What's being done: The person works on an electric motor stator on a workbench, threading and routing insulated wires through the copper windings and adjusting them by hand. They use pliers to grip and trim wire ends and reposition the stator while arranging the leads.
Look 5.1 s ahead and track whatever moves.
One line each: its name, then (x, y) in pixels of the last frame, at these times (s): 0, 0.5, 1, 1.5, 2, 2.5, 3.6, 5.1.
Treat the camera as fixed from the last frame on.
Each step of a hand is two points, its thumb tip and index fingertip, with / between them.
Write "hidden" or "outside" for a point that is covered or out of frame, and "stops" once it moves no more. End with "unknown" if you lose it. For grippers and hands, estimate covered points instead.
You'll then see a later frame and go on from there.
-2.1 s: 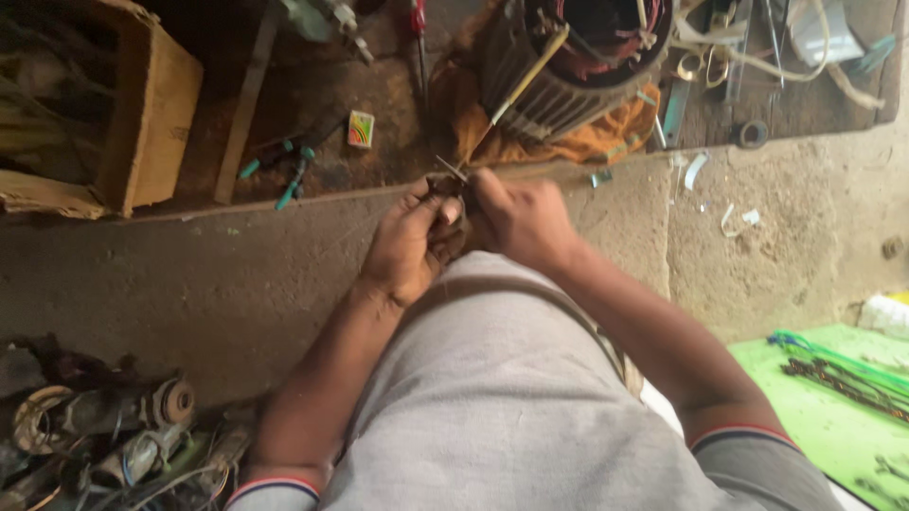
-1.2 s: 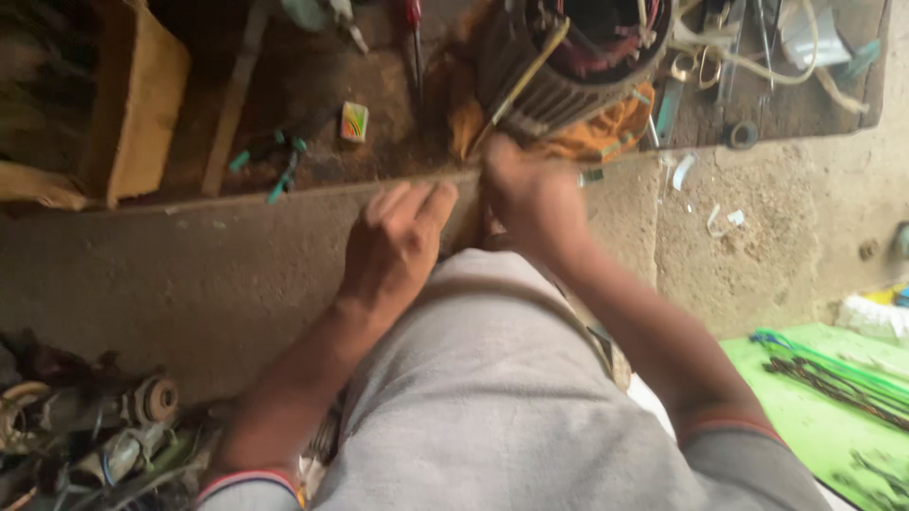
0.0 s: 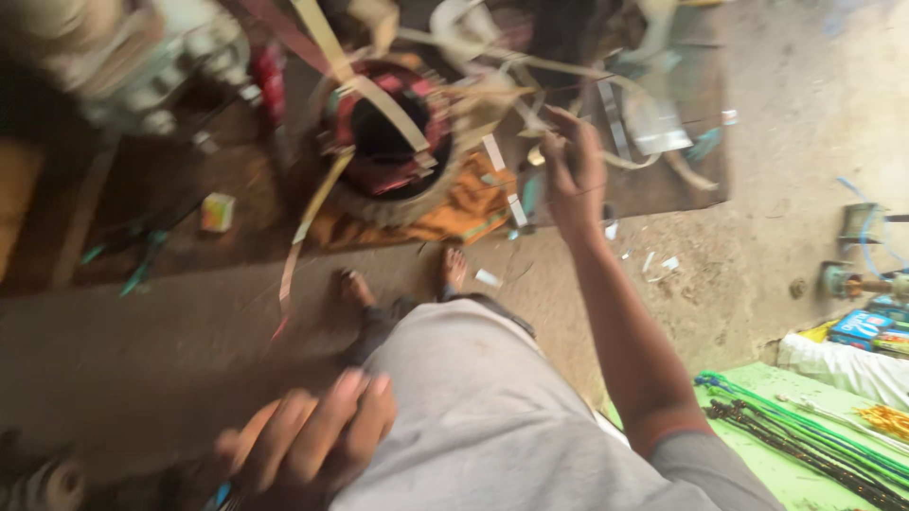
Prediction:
electric motor stator with copper windings and leads: (391, 142) (379, 147) (410, 107) (402, 108) stops
flat metal scraping blade: hidden hidden hidden hidden (506, 167) (541, 229) (467, 259) (368, 259)
left hand: (369, 387)/(365, 391) (426, 239)/(348, 221) (341, 81)/(324, 39) (405, 183)/(389, 194) (362, 74)/(352, 60) (462, 221)/(473, 230) (416, 243)/(415, 250) (322, 265)/(328, 259)
right hand: (545, 140)/(546, 116) (500, 104)/(487, 68) (514, 208)/(507, 165) (510, 199)/(506, 166) (502, 116)/(502, 119) (505, 260)/(497, 252) (432, 278)/(429, 286) (386, 249)/(389, 245)

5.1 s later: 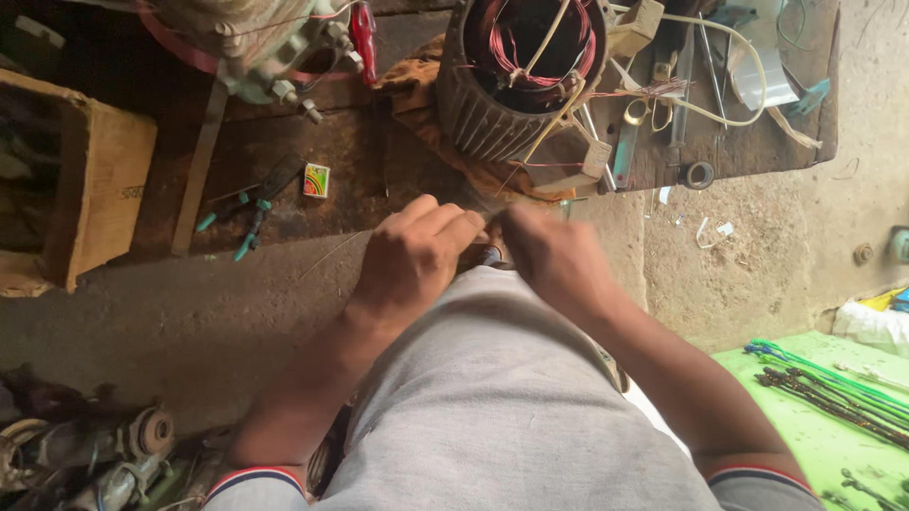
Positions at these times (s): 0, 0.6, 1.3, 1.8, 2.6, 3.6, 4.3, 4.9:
flat metal scraping blade: (496, 223) hidden hidden (515, 148) (543, 152) hidden (519, 148) (512, 150)
left hand: (467, 229)/(474, 223) (471, 227)/(465, 223) (446, 226)/(448, 213) (438, 213)/(448, 201) (459, 217)/(460, 202) (449, 210)/(463, 189) (442, 217)/(454, 209) (442, 214)/(454, 191)
right hand: (514, 214)/(518, 209) (504, 218)/(510, 216) (496, 213)/(507, 209) (503, 198)/(515, 200) (521, 205)/(525, 203) (535, 193)/(536, 188) (501, 206)/(512, 202) (501, 204)/(508, 194)

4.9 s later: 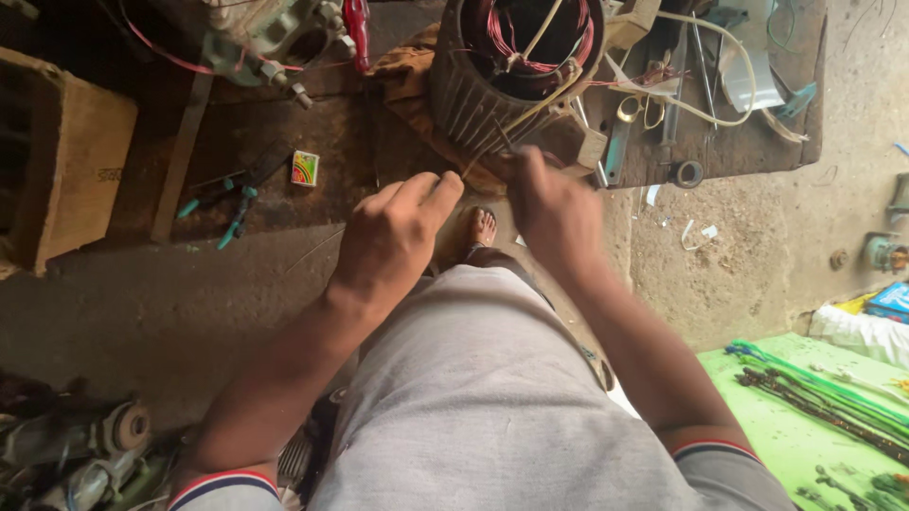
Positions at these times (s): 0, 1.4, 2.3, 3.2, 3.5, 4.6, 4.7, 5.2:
flat metal scraping blade: (506, 139) (509, 137) hidden (465, 175) (448, 179) (466, 196) (516, 136) (495, 200)
left hand: (434, 201)/(447, 178) (433, 201)/(445, 182) (428, 202)/(448, 184) (438, 202)/(450, 181) (428, 203)/(442, 190) (448, 216)/(454, 204) (455, 222)/(461, 207) (485, 227)/(489, 210)
right hand: (494, 194)/(501, 184) (495, 195)/(507, 192) (500, 192)/(508, 182) (514, 202)/(512, 182) (479, 198)/(494, 181) (493, 202)/(505, 189) (496, 198)/(509, 186) (530, 206)/(534, 196)

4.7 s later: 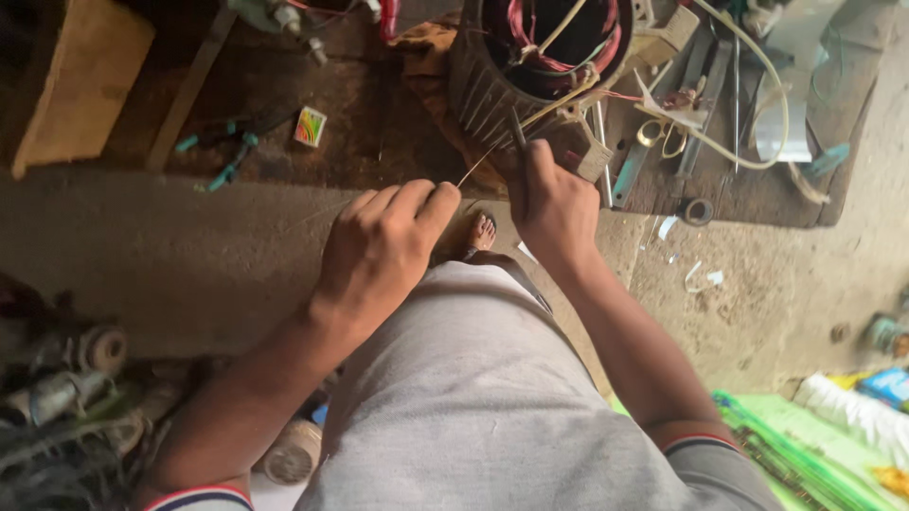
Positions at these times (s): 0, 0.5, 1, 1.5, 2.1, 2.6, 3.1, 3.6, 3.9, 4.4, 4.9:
flat metal scraping blade: (518, 133) (482, 194) (476, 196) (518, 178) (569, 216) (506, 266) (480, 193) (450, 183) stops
left hand: (433, 207)/(442, 193) (463, 218)/(470, 202) (476, 230)/(477, 222) (473, 247)/(483, 228) (505, 187)/(492, 163) (533, 136)/(526, 149) (452, 205)/(461, 202) (438, 209)/(438, 204) (437, 203)/(430, 202) (411, 190)/(430, 166) (449, 193)/(445, 189)
right hand: (486, 194)/(502, 184) (516, 208)/(522, 198) (500, 224)/(512, 214) (510, 218)/(521, 211) (575, 219)/(568, 188) (509, 270)/(507, 237) (518, 202)/(521, 194) (490, 208)/(493, 180) (470, 214)/(481, 198) (481, 197)/(493, 187) (505, 198)/(505, 185)

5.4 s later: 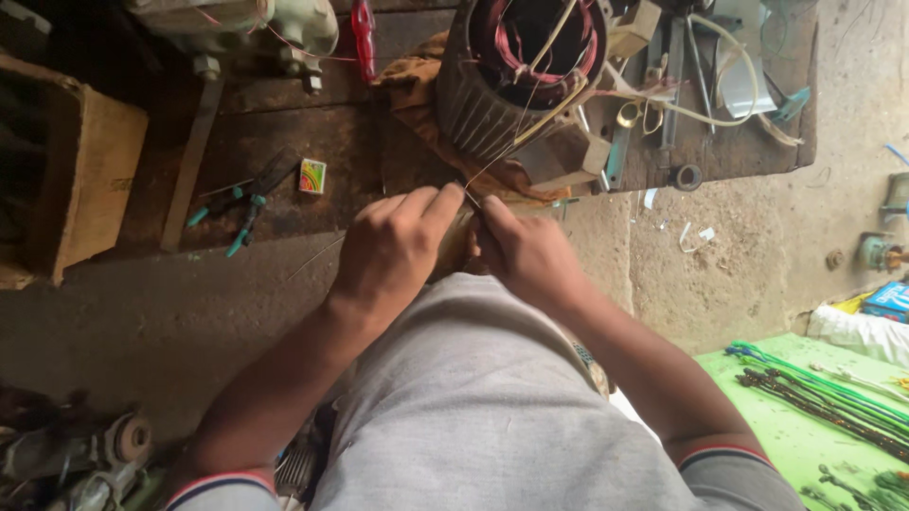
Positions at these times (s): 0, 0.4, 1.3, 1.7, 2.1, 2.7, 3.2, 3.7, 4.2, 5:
flat metal scraping blade: (473, 200) hidden hidden (463, 183) (485, 167) (517, 143) (480, 169) (469, 183) (487, 166) (516, 137)
left hand: (441, 207)/(448, 197) (475, 214)/(467, 206) (471, 214)/(478, 201) (446, 201)/(454, 195) (477, 209)/(483, 198) (456, 205)/(460, 198) (447, 184)/(455, 181) (467, 206)/(462, 211) (439, 193)/(450, 187) (447, 196)/(458, 192)
right hand: (501, 200)/(497, 186) (527, 198)/(529, 193) (516, 201)/(514, 193) (497, 198)/(505, 190) (528, 193)/(526, 183) (502, 196)/(511, 185) (515, 187)/(525, 185) (493, 205)/(503, 198) (494, 199)/(506, 189) (507, 188)/(514, 183)

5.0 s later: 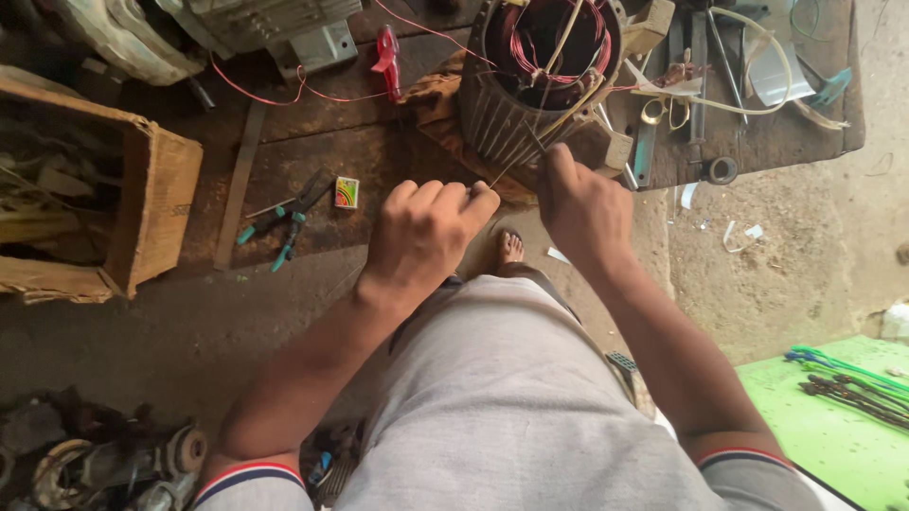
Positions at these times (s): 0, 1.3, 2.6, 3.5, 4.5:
electric motor stator with copper windings and leads: (541, 77) (541, 77) (541, 77) (565, 97) (563, 80)
flat metal scraping blade: (537, 141) (648, 147) (688, 155) hidden hidden
left hand: (471, 200)/(482, 195) (553, 134)/(566, 90) (393, 131)/(415, 139) (434, 94)/(439, 62) (597, 109)/(578, 85)
right hand: (530, 190)/(537, 184) (633, 182)/(622, 185) (656, 179)/(655, 172) (734, 17)/(639, 20) (648, 142)/(640, 114)

